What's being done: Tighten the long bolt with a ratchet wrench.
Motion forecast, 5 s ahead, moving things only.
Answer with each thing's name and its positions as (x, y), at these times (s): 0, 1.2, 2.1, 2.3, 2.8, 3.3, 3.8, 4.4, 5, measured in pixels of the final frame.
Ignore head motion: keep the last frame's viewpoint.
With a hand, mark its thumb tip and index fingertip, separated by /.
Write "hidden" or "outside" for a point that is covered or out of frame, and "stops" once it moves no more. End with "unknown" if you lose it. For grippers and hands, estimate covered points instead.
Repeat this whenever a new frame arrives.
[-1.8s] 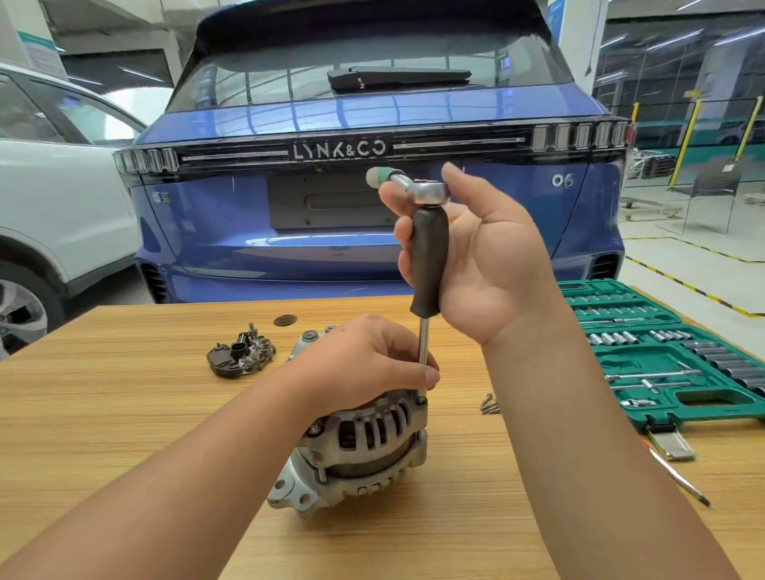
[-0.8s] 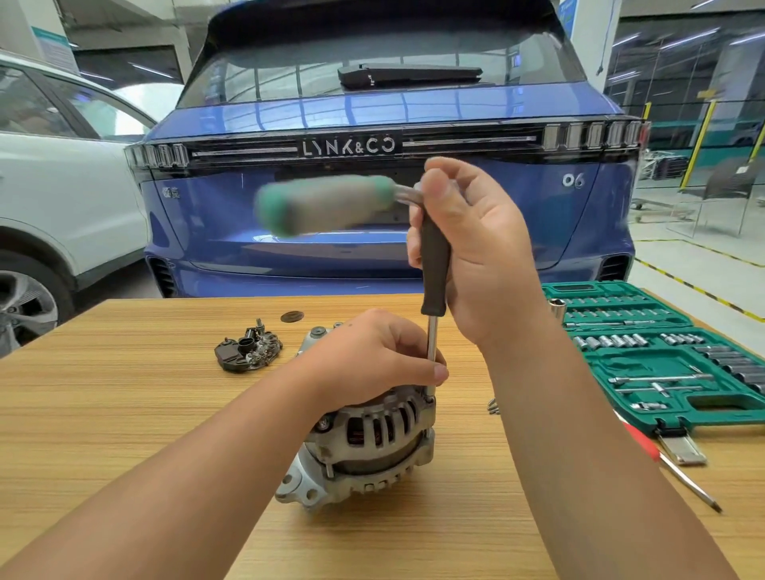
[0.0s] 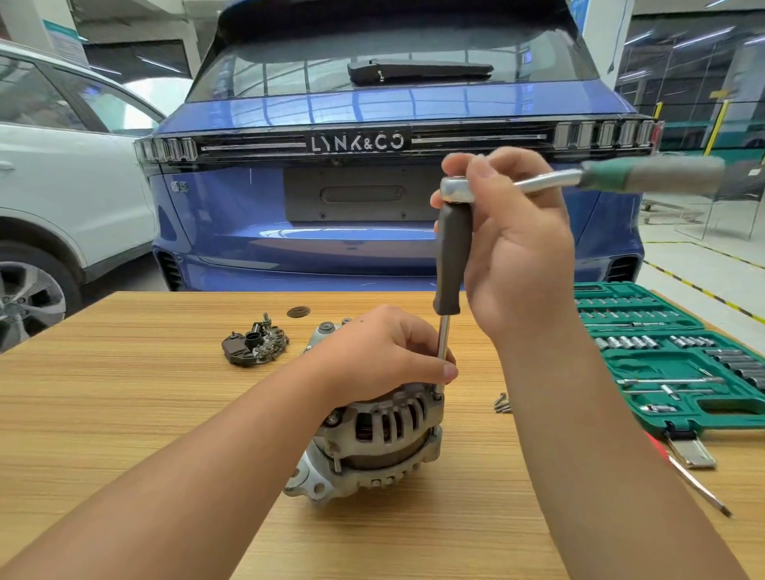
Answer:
green-handled ratchet wrench with black extension driver: (458, 190) (451, 191) (442, 194) (446, 195) (451, 194) (442, 195) (457, 198) (452, 199) (445, 193)
right hand: (465, 173)/(478, 175) (425, 183)/(431, 171) (430, 215)/(415, 177) (483, 172)/(417, 155) (406, 199)/(445, 167) (458, 182)/(404, 196) (435, 203)/(441, 172) (479, 169)/(413, 166) (471, 168)/(422, 188)

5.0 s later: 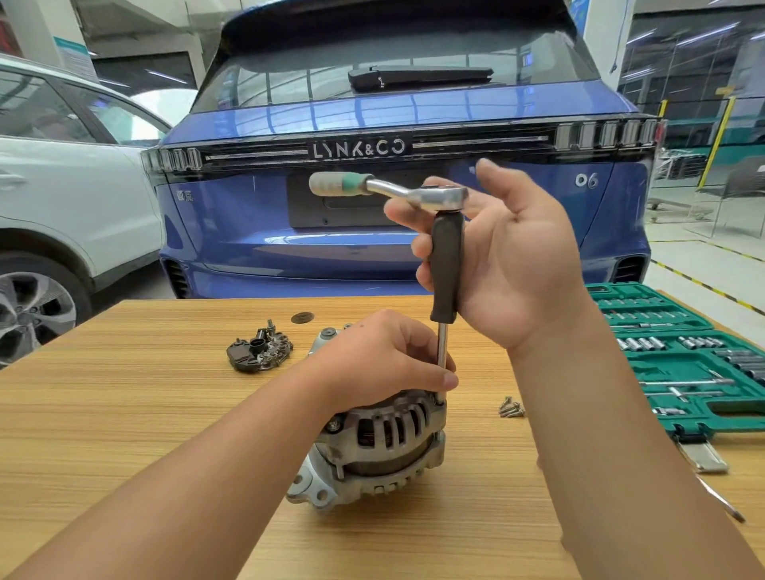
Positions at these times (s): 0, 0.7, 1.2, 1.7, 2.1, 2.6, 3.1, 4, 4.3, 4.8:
green-handled ratchet wrench with black extension driver: (442, 199) (456, 206) (447, 206) (436, 202) (449, 199) (451, 210) (436, 206) (462, 205) (447, 203) (446, 205)
right hand: (468, 174)/(420, 194) (428, 208)/(428, 187) (453, 177)/(417, 166) (432, 181)/(445, 179) (464, 190)/(418, 196) (426, 216)/(417, 194) (445, 177)/(421, 168) (473, 188)/(438, 188) (425, 214)/(452, 196) (503, 179)/(416, 170)

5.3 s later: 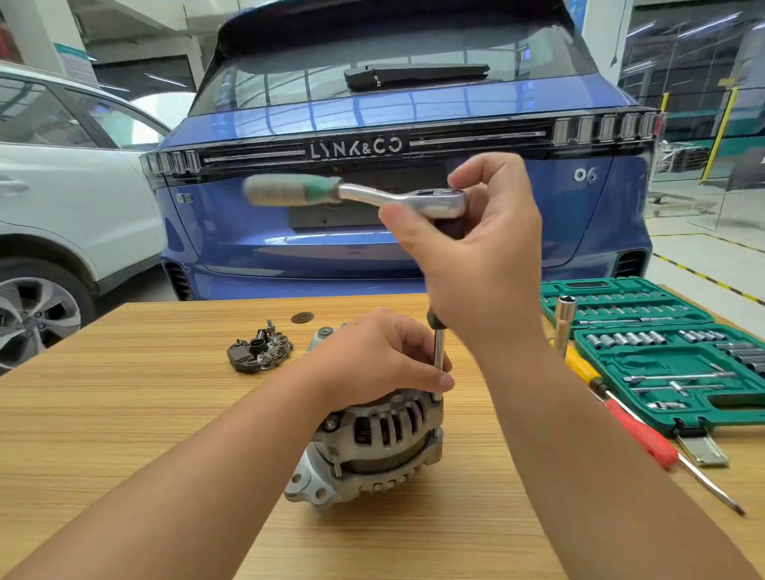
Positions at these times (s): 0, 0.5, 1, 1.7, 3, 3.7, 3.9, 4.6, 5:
green-handled ratchet wrench with black extension driver: (436, 203) (448, 199) (438, 202) (445, 203) (437, 201) (461, 199) (446, 199) (456, 199) (445, 202)
left hand: (452, 380)/(451, 378) (454, 376)/(450, 376) (451, 377)/(449, 376) (449, 379)/(452, 376) (456, 366)/(440, 379) (454, 362)/(427, 383) (454, 359)/(434, 379) (454, 343)/(439, 377) (458, 337)/(439, 377)
right hand: (394, 207)/(449, 188) (455, 181)/(399, 201) (438, 199)/(459, 183) (476, 163)/(406, 173) (453, 170)/(425, 168) (489, 157)/(401, 190) (472, 158)/(414, 174) (501, 161)/(419, 179) (466, 170)/(439, 157)

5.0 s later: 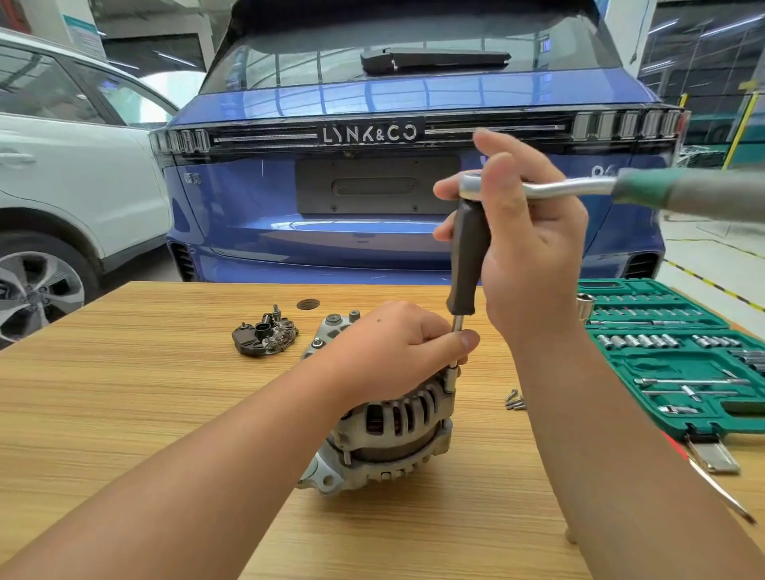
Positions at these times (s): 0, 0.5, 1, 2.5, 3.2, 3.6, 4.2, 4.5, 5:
green-handled ratchet wrench with black extension driver: (473, 187) (469, 188) (478, 186) (476, 190) (457, 185) (477, 194) (460, 186) (487, 191) (470, 187)
left hand: (474, 329)/(451, 370) (466, 328)/(455, 367) (474, 327)/(465, 370) (473, 326)/(450, 363) (468, 325)/(459, 365) (470, 352)/(440, 372) (468, 351)/(448, 369) (472, 347)/(436, 369) (468, 349)/(444, 367)
right hand: (499, 153)/(470, 139) (541, 152)/(486, 122) (493, 149)/(445, 157) (457, 190)/(457, 150) (466, 164)/(447, 164) (464, 171)/(462, 132) (486, 148)/(440, 152) (462, 178)/(495, 126) (486, 153)/(426, 180)

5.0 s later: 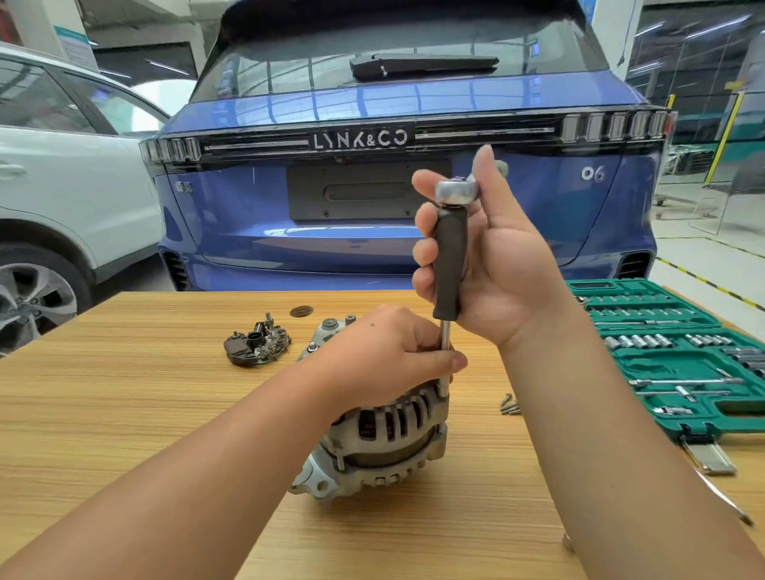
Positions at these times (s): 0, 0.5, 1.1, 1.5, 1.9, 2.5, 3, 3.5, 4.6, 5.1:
green-handled ratchet wrench with black extension driver: (455, 193) (465, 194) (455, 190) (473, 191) (457, 189) (451, 190) (479, 190) (481, 193) (471, 190) (449, 194)
left hand: (460, 355)/(436, 374) (464, 349)/(444, 376) (460, 353)/(437, 374) (462, 349)/(447, 372) (456, 345)/(429, 372) (462, 341)/(448, 369) (460, 342)/(438, 375) (464, 356)/(444, 378) (466, 341)/(453, 365) (472, 344)/(453, 369)
right hand: (471, 158)/(411, 186) (432, 196)/(452, 169) (473, 167)/(437, 170) (447, 183)/(457, 167) (491, 164)/(445, 161) (451, 183)/(452, 169) (448, 181)/(464, 169) (493, 157)/(431, 172) (490, 160)/(467, 174) (401, 188)/(381, 222)

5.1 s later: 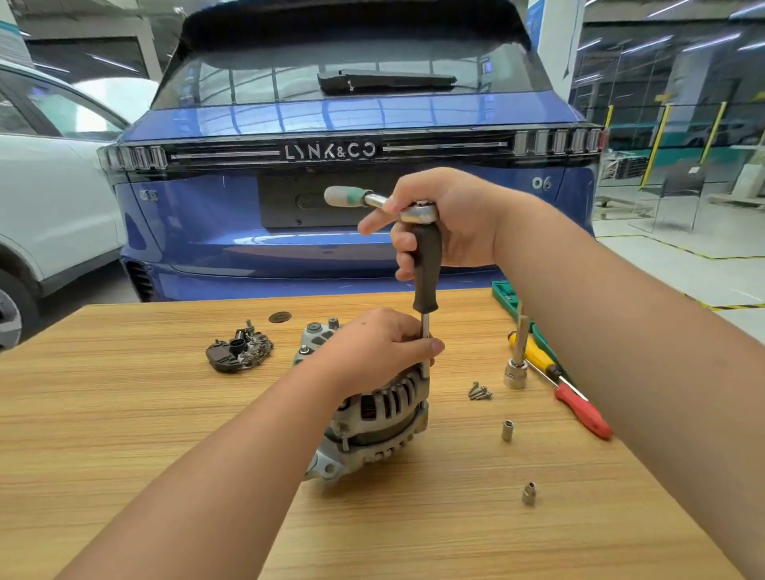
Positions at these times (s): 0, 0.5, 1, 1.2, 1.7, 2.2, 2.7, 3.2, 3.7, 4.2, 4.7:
right hand: (381, 211)/(363, 237) (412, 207)/(386, 224) (446, 209)/(437, 188) (462, 206)/(419, 188) (390, 213)/(399, 230) (401, 230)/(424, 206) (463, 193)/(398, 187) (398, 228)/(402, 197) (431, 208)/(399, 191) (396, 226)/(407, 175) (423, 204)/(402, 183)

